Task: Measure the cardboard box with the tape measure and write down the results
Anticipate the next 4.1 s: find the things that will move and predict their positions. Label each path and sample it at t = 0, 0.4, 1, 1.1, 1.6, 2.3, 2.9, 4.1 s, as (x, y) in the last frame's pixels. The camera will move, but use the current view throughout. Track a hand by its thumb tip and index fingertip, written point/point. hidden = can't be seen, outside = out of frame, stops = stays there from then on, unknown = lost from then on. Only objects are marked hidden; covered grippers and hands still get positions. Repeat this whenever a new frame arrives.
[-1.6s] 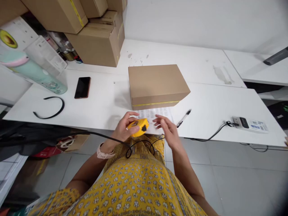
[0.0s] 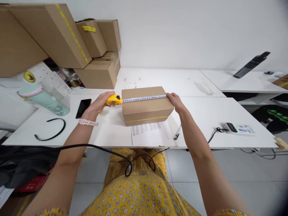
yellow tape measure: (114, 100) (114, 100) (136, 133) (152, 142) (160, 128) (125, 127) (133, 116) (148, 140)
cardboard box with yellow tape: (146, 105) (146, 105) (146, 105) (146, 105) (146, 105) (144, 104) (147, 95) (147, 96)
left hand: (115, 93)/(115, 97) (115, 92)/(116, 97) (141, 130)/(144, 122) (154, 137)/(154, 129) (162, 121)/(160, 124) (128, 126)/(123, 119) (137, 114)/(134, 108) (152, 144)/(150, 132)
right hand: (165, 93)/(169, 98) (165, 93)/(167, 99) (166, 81)/(169, 86) (156, 82)/(159, 86) (147, 86)/(149, 89) (172, 103)/(168, 100) (164, 81)/(159, 83) (158, 84)/(156, 78)

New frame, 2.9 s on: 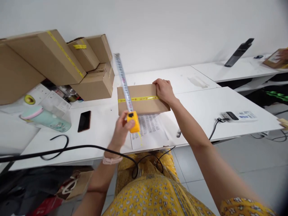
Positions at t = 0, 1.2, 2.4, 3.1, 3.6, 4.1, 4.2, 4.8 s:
yellow tape measure: (133, 122) (152, 143) (148, 149) (134, 122) (129, 99) (147, 98) stops
black and clear pen: (179, 133) (179, 133) (179, 133) (181, 125) (182, 128) (162, 125) (158, 128) (168, 140)
cardboard box with yellow tape: (143, 100) (143, 100) (136, 103) (151, 102) stops
left hand: (135, 119)/(132, 114) (156, 146)/(152, 134) (151, 155)/(148, 141) (143, 136)/(134, 116) (132, 103)/(126, 91) (139, 142)/(129, 129) (138, 142)/(130, 129) (142, 143)/(137, 127)
right hand: (157, 84)/(153, 86) (152, 88)/(149, 81) (154, 104)/(148, 103) (174, 124)/(173, 127) (182, 123)/(180, 121) (160, 128)/(161, 123) (156, 130)/(157, 127) (167, 140)/(168, 139)

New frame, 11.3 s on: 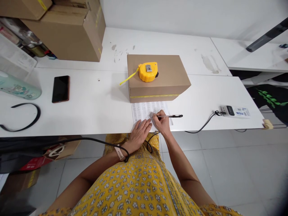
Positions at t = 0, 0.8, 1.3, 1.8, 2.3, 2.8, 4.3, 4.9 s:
yellow tape measure: (148, 72) (148, 72) (148, 72) (148, 72) (158, 73) (137, 61) (116, 66) (116, 66)
black and clear pen: (168, 116) (169, 116) (173, 117) (177, 114) stops
left hand: (146, 131)/(151, 124) (146, 131)/(151, 124) (147, 131)/(151, 124) (139, 94)/(140, 87) (164, 75)/(158, 67) (140, 55)/(141, 61) (120, 59)/(123, 64) (121, 64)/(124, 65)
right hand: (153, 114)/(158, 118) (153, 114)/(157, 118) (158, 112)/(160, 116) (183, 107)/(178, 103) (197, 80)/(188, 77) (190, 53)/(187, 60) (179, 67)/(180, 70) (180, 66)/(187, 70)

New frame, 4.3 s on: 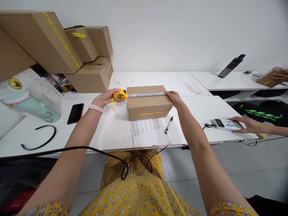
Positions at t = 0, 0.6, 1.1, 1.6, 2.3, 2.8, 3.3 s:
yellow tape measure: (120, 95) (120, 95) (126, 121) (118, 135) (150, 123) (150, 118) (158, 114)
left hand: (123, 91)/(125, 93) (123, 93)/(126, 94) (127, 122)/(137, 117) (120, 133)/(126, 129) (154, 116)/(151, 118) (155, 107)/(150, 111) (156, 107)/(151, 110)
right hand: (164, 93)/(166, 94) (165, 91)/(170, 94) (192, 80)/(194, 75) (153, 162)/(159, 173) (151, 80)/(152, 87) unknown

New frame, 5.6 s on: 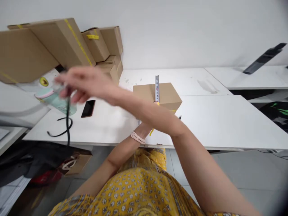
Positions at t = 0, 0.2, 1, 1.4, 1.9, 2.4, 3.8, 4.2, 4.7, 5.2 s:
yellow tape measure: hidden (153, 119) (152, 115) (155, 118) (154, 119) (127, 118) (147, 127) (156, 131) (161, 130) (162, 130)
cardboard box with yellow tape: (158, 97) (158, 97) (158, 97) (158, 97) (158, 97) (158, 97) (151, 99) stops

